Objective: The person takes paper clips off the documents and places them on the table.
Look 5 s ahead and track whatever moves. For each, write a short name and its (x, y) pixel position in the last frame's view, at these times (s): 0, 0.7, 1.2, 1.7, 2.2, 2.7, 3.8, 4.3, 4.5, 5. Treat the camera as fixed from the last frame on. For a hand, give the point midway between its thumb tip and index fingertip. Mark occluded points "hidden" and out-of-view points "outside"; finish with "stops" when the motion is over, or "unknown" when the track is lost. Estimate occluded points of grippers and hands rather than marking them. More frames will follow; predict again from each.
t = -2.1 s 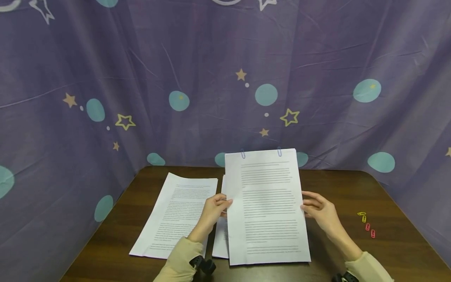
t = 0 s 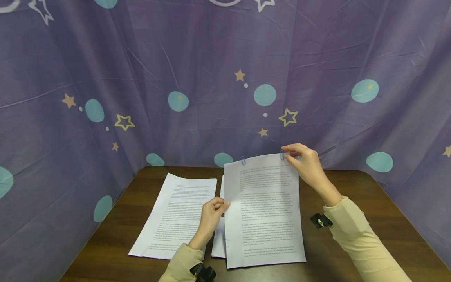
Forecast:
blue paper clip: (283, 155) (285, 158) (292, 152) (308, 159) (318, 170) (332, 184) (357, 206) (364, 212) (367, 215) (369, 216)
right hand: (279, 153) (281, 154) (291, 149) (306, 156) (318, 167) (332, 181) (358, 207) unknown

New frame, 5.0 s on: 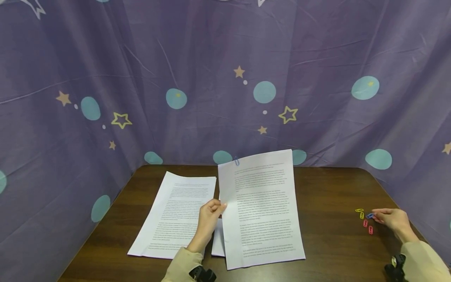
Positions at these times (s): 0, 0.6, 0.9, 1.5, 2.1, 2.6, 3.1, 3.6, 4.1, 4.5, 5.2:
blue paper clip: (237, 161) (237, 161) (237, 161) (237, 161) (237, 161) (239, 161) (241, 160) (243, 162) (245, 164) (246, 165) (254, 165)
right hand: (372, 214) (366, 210) (353, 199) (322, 180) (288, 168) (263, 164) (246, 161) (240, 161) (240, 162) (241, 162) (250, 161)

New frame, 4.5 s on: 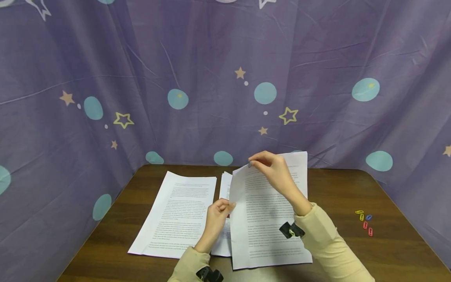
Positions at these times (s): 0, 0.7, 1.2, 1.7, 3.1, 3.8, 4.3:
blue paper clip: (250, 164) (258, 164) (272, 168) (285, 174) (338, 196) (361, 207) (370, 217)
right hand: (245, 161) (254, 160) (266, 164) (280, 170) (333, 191) (355, 202) (366, 212)

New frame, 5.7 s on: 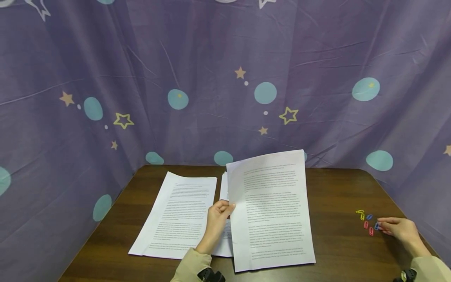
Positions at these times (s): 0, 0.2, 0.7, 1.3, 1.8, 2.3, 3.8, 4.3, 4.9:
stack of printed white pages: (269, 209) (269, 209) (269, 209) (270, 209) (270, 210) (273, 209) (311, 206) (319, 208) (322, 210)
left hand: (229, 206) (229, 207) (229, 206) (229, 206) (229, 206) (232, 206) (268, 200) (277, 201) (280, 202)
right hand: (375, 225) (375, 224) (361, 214) (338, 205) (320, 204) (309, 206) (342, 209) (347, 212) (350, 215)

